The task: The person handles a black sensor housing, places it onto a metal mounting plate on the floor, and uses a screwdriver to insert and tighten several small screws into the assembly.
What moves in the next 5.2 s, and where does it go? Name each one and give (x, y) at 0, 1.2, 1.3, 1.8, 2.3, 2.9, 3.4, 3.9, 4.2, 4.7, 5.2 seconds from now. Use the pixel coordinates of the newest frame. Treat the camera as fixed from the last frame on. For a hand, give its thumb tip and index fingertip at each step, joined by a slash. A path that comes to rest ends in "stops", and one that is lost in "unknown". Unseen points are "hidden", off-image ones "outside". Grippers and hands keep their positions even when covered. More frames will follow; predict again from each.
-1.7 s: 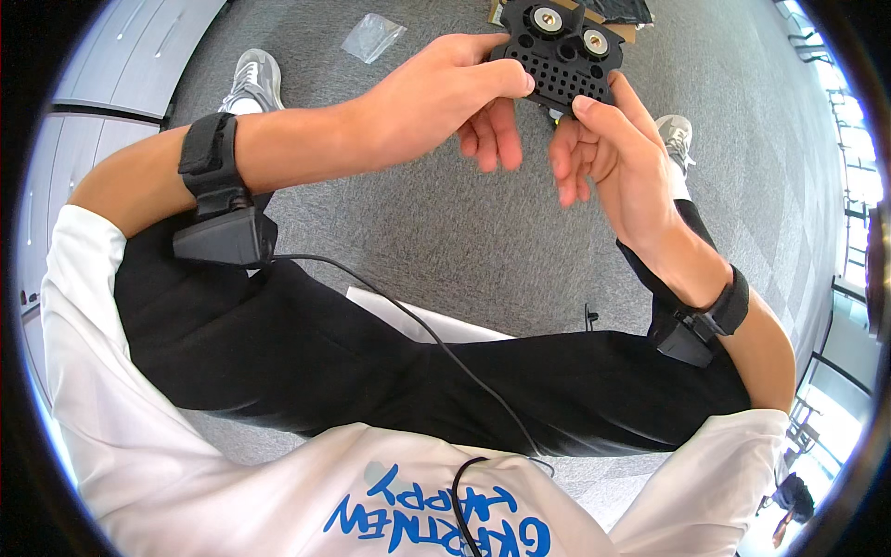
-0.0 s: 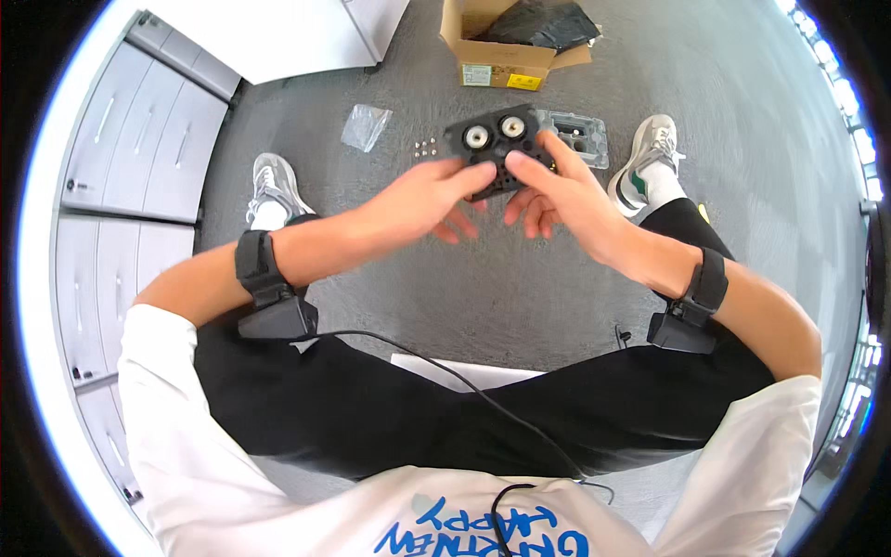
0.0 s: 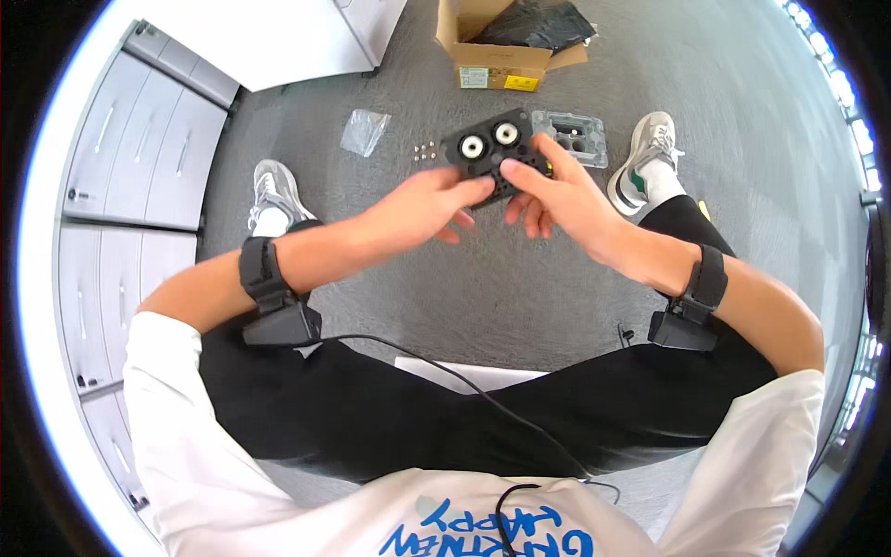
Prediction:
black sensor housing with green seal: (494, 153) (472, 105) (464, 100) (421, 86) (413, 106) (446, 113) (463, 121) (471, 126) (468, 127) (474, 127) (473, 117)
left hand: (490, 176)/(483, 194) (459, 133)/(459, 115) (453, 127)/(451, 112) (411, 105)/(402, 106) (402, 121)/(405, 124) (438, 143)/(425, 134) (438, 153)/(439, 152) (445, 156)/(446, 155) (438, 145)/(447, 146) (468, 175)/(464, 157) (465, 136)/(465, 134)
right hand: (505, 163)/(510, 164) (477, 133)/(494, 115) (467, 126)/(485, 108) (423, 102)/(443, 91) (422, 121)/(431, 119) (470, 133)/(460, 122) (490, 142)/(476, 137) (498, 142)/(484, 146) (497, 140)/(486, 151) (477, 151)/(485, 147) (482, 127)/(516, 128)

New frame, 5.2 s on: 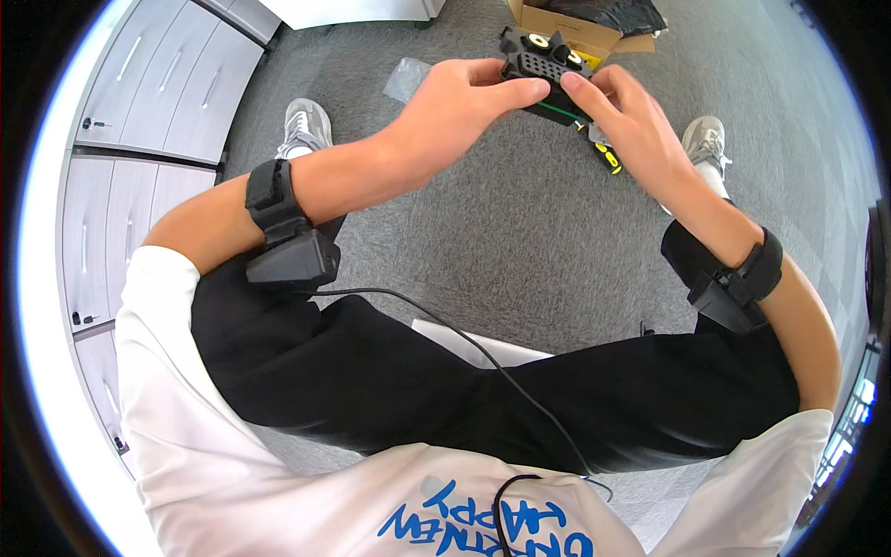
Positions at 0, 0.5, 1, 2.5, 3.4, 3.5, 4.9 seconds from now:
black sensor housing with green seal: (547, 77) (557, 79) (566, 73) (577, 78) (589, 71) (591, 71) (568, 100)
left hand: (541, 92)/(535, 92) (549, 70)/(551, 85) (533, 55)/(558, 75) (532, 108)/(578, 78) (502, 81)/(531, 54) (505, 71)/(528, 39) (530, 90)/(563, 42)
right hand: (559, 87)/(585, 99) (559, 116)/(559, 48) (585, 88)/(578, 44) (575, 118)/(588, 46) (600, 98)/(589, 2) (601, 98)/(589, 3) (633, 52)/(584, 65)

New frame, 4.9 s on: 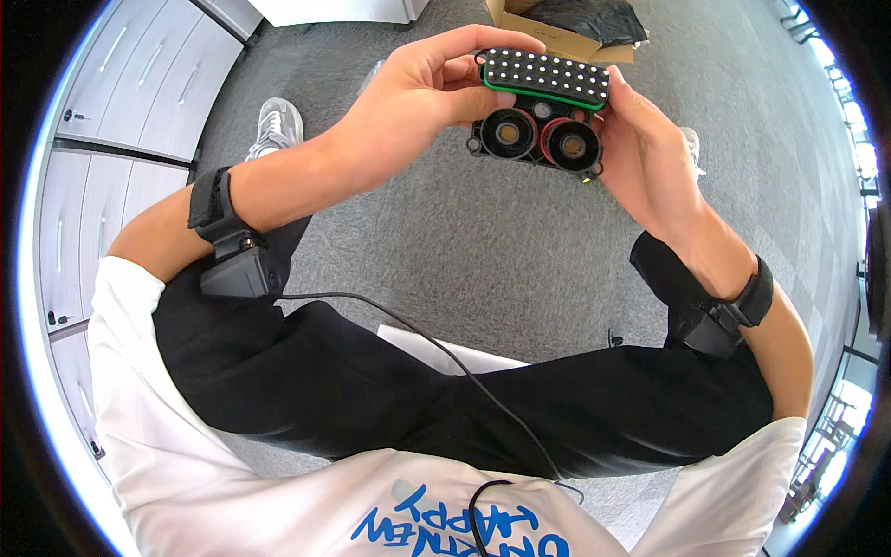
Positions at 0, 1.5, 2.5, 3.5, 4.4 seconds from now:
black sensor housing with green seal: (542, 111) (556, 163) (583, 96) (553, 96) (540, 100)
left hand: (503, 101)/(541, 52) (484, 151)/(565, 142) (516, 78)/(508, 131) (535, 123)/(524, 114) (535, 130)/(518, 116)
right hand: (612, 65)/(561, 76) (596, 100)/(562, 121) (627, 93)/(625, 73) (559, 125)/(569, 105) (545, 137)/(560, 116)

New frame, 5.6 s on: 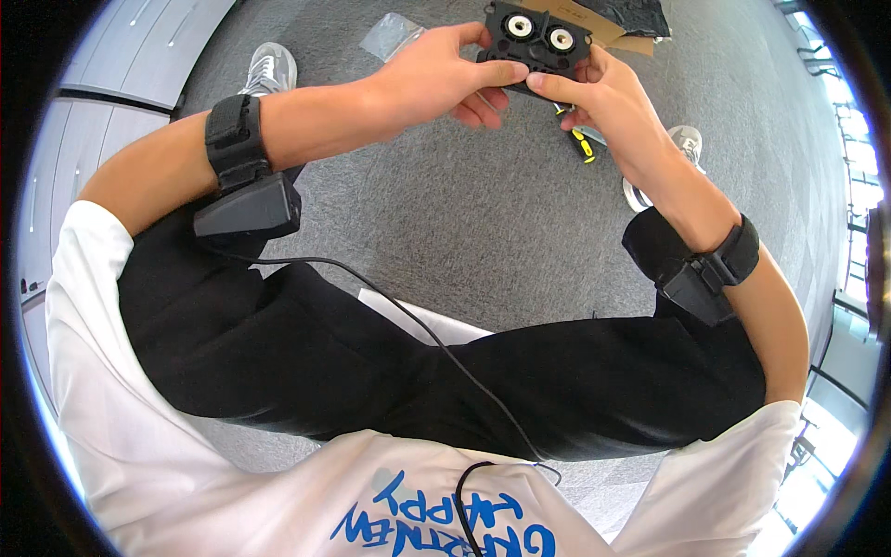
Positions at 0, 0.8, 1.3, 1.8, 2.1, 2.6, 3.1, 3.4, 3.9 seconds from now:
black sensor housing with green seal: (536, 50) (518, 114) (515, 158) (511, 182) (494, 186) (498, 155) (508, 127) (506, 134) (513, 125)
gray metal mounting plate: (613, 119) (613, 119) (613, 119) (613, 119) (613, 119) (601, 120) (598, 120) (596, 119) (557, 141)
left hand: (530, 72)/(509, 59) (506, 75)/(489, 135) (518, 120)/(472, 168) (516, 167)/(463, 186) (500, 176)/(452, 192) (494, 146)/(458, 170) (506, 107)/(472, 134) (504, 119)/(472, 144) (524, 96)/(496, 121)
right hand: (530, 82)/(547, 68) (557, 82)/(540, 141) (547, 120)/(539, 182) (541, 164)/(537, 219) (577, 156)/(563, 161) (632, 143)/(613, 83) (617, 158)/(609, 91) (616, 156)/(613, 96) (571, 168)/(558, 101)

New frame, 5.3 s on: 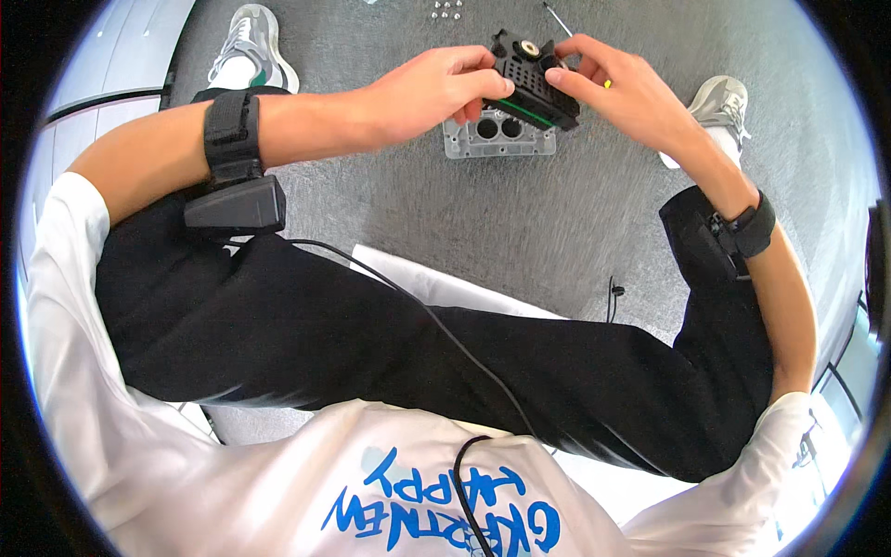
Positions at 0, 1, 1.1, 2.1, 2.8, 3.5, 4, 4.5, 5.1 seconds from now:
black sensor housing with green seal: (532, 84) (516, 107) (515, 108) (501, 112) (495, 115) (499, 113) stops
left hand: (510, 86)/(491, 101) (491, 120)/(497, 123) (480, 120)/(487, 116) (443, 107)/(459, 110) (447, 108)/(464, 112) (449, 113)/(464, 115) (446, 88)/(463, 88) (451, 87)/(467, 88) (448, 120)/(467, 64)
right hand: (555, 74)/(560, 55) (535, 135)/(500, 78) (535, 137)/(501, 81) (532, 136)/(497, 88) (526, 136)/(491, 89) (526, 136)/(494, 86) (523, 137)/(502, 88) (523, 139)/(501, 90) (516, 141)/(495, 85)

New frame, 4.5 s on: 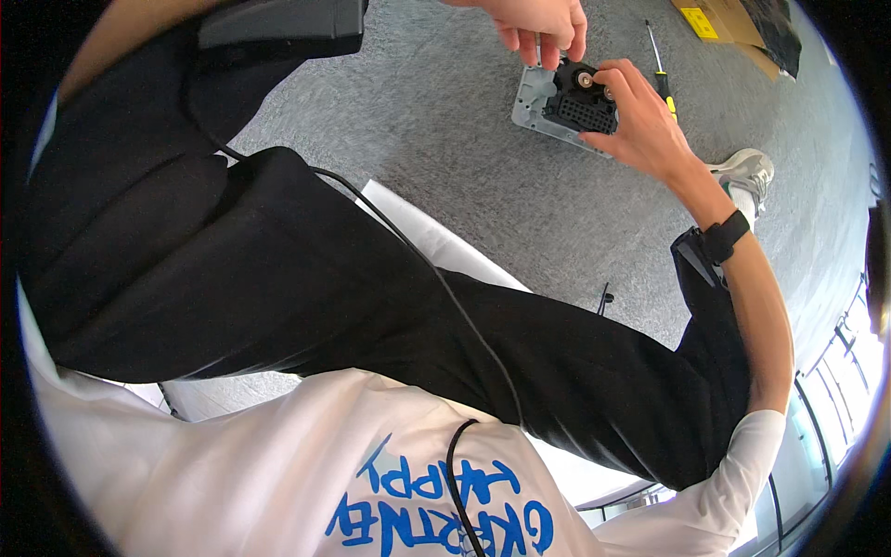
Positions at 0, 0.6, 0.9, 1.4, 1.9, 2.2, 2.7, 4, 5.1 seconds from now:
black sensor housing with green seal: (583, 97) (582, 98) (583, 103) (580, 105) (585, 104) (588, 101) (572, 90) (583, 76) (586, 62)
gray metal mounting plate: (551, 106) (551, 106) (551, 106) (551, 106) (551, 106) (551, 106) (551, 106) (569, 107) (586, 118)
left hand: (558, 57)/(563, 64) (531, 85)/(566, 40) (528, 113)/(586, 62) (539, 117)/(586, 67) (546, 120)/(585, 67) (542, 110)/(576, 60) (534, 105)/(574, 58) (587, 34)/(547, 84) (591, 30)/(541, 76)
right hand: (590, 133)/(594, 81) (581, 131)/(590, 74) (585, 134)/(599, 78) (581, 136)/(590, 80) (586, 136)/(598, 81) (590, 126)/(597, 66) (610, 101)/(603, 72) (608, 115)/(611, 89) (619, 66)/(603, 78)

